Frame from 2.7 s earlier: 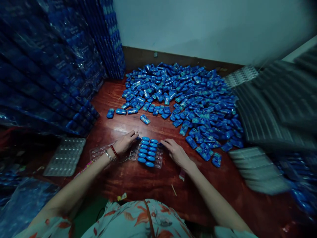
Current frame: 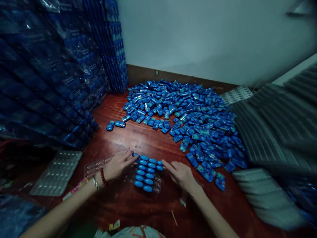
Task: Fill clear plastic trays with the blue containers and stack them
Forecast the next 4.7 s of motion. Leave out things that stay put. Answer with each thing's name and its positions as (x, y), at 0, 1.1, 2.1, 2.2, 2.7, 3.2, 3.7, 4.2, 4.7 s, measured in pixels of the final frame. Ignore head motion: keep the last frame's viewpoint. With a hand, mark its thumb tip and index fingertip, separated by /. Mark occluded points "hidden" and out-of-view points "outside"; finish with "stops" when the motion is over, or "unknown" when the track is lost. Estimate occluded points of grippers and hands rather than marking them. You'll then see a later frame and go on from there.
blue container: hidden (134, 142) (133, 164) stops
blue container: hidden (172, 146) (159, 172) stops
blue container: hidden (156, 128) (156, 128) (156, 128) (157, 124) (120, 164) (131, 172) stops
blue container: hidden (162, 124) (162, 124) (162, 124) (160, 123) (169, 183) (159, 181) (158, 178) (158, 178)
blue container: (120, 124) (120, 124) (120, 124) (120, 124) (120, 124) (120, 124) (120, 124) (120, 124) (126, 132)
blue container: hidden hidden hidden hidden hidden hidden (143, 122) (143, 122) (149, 142)
left hand: (132, 161)/(138, 155) (131, 145)/(135, 141) (131, 171)/(141, 165) (129, 169)/(138, 162) (160, 130)/(159, 123) (118, 163)/(119, 156) (128, 177)/(135, 173) (119, 137)/(120, 133) (128, 131)/(124, 127)
right hand: (169, 167)/(161, 160) (174, 151)/(169, 144) (161, 178)/(154, 173) (164, 177)/(159, 170) (159, 126)/(159, 120) (177, 188)/(173, 178) (162, 184)/(154, 181) (155, 143)/(152, 141) (150, 133)/(149, 134)

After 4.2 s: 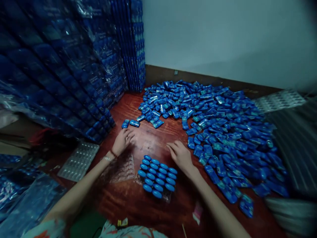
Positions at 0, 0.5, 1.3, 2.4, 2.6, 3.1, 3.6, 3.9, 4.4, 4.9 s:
blue container: (134, 124) (139, 132) (137, 177) (138, 181) stops
blue container: (158, 124) (163, 146) (176, 200) (170, 193) stops
blue container: (125, 124) (125, 124) (125, 124) (125, 124) (125, 124) (127, 123) (128, 142) (119, 173) (129, 194) (138, 187)
blue container: hidden hidden hidden hidden hidden (201, 156) (195, 167) (197, 201) (169, 205) (174, 201)
left hand: (133, 137)/(134, 133) (141, 131)/(138, 128) (134, 183)/(142, 179) (134, 185)/(145, 178) (132, 185)/(144, 180) (132, 127)/(127, 119) (128, 146)/(130, 139) (116, 178)/(120, 169) (128, 199)/(136, 192) (133, 186)/(136, 185)
right hand: (170, 148)/(166, 145) (164, 137)/(163, 137) (178, 207)/(176, 198) (174, 199)/(164, 190) (173, 197)/(164, 185) (205, 157)/(200, 153) (189, 168)/(194, 161) (196, 199)/(193, 192) (176, 212)/(172, 204) (181, 210)/(178, 203)

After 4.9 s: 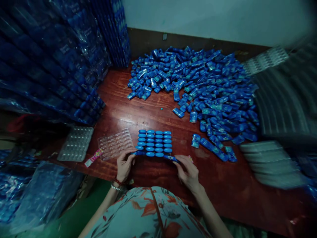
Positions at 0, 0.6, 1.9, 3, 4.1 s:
blue container: (140, 148) (140, 148) (131, 140) (130, 142) hidden
left hand: (134, 153)/(136, 152) (138, 153)/(141, 152) (129, 141)/(131, 135) (126, 147)/(138, 142) (137, 143)/(146, 139)
right hand: (176, 163)/(174, 158) (173, 162)/(163, 157) (171, 161)/(161, 154) (176, 159)/(171, 148) (164, 111)/(161, 112)

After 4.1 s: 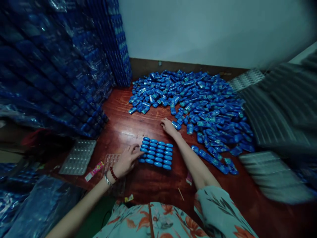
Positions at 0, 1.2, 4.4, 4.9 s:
clear plastic tray of blue containers: (156, 153) (160, 155) outside hidden
left hand: (137, 156)/(145, 151) (158, 151)/(155, 139) unknown
right hand: (162, 125)/(160, 126) (277, 216)/(268, 197) unknown

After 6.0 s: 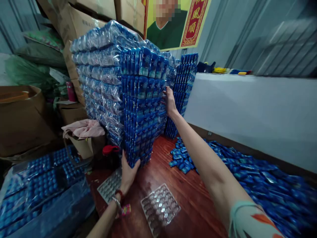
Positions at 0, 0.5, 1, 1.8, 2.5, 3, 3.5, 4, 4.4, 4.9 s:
clear plastic tray of blue containers: (144, 64) (144, 63) (144, 63) (171, 70) (180, 76) (177, 76) (178, 76) (179, 76) (179, 76) hidden
tall stack of filled trays: (141, 109) (141, 114) (142, 114) (165, 111) (174, 109) (172, 108) (172, 109) (173, 107) (173, 103) (173, 103)
left hand: (138, 158)/(123, 148) (140, 168)/(125, 155) (142, 165)/(128, 154) (159, 154)/(148, 146) (169, 145)/(159, 139) (169, 142)/(159, 137) (168, 141)/(157, 136) (167, 138)/(160, 131) (162, 142)/(162, 137) (97, 199)/(89, 191)
right hand: (168, 86)/(165, 85) (146, 75)/(148, 49) (133, 70)/(135, 42) (170, 77)/(174, 58) (180, 84)/(192, 71) (175, 93)/(186, 82) (174, 93)/(185, 84) (176, 99)/(187, 92) (178, 132)/(181, 128) (168, 186)/(166, 180)

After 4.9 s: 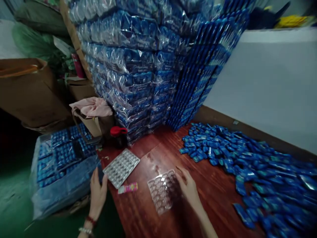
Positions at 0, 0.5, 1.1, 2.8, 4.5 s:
empty clear plastic tray: (165, 191) (175, 213) (179, 184) (179, 169) (162, 154)
silvery empty plastic tray: (121, 168) (146, 172) (146, 182) hidden hidden
pile of blue containers: (253, 169) (253, 169) (253, 169) (253, 169) (251, 197)
left hand: (106, 174)/(99, 166) (139, 174)/(134, 163) (139, 180)/(132, 172) (176, 182)/(171, 168) (243, 167)/(240, 164)
right hand: (177, 173)/(174, 166) outside/(172, 221) (170, 200)/(167, 185) unknown

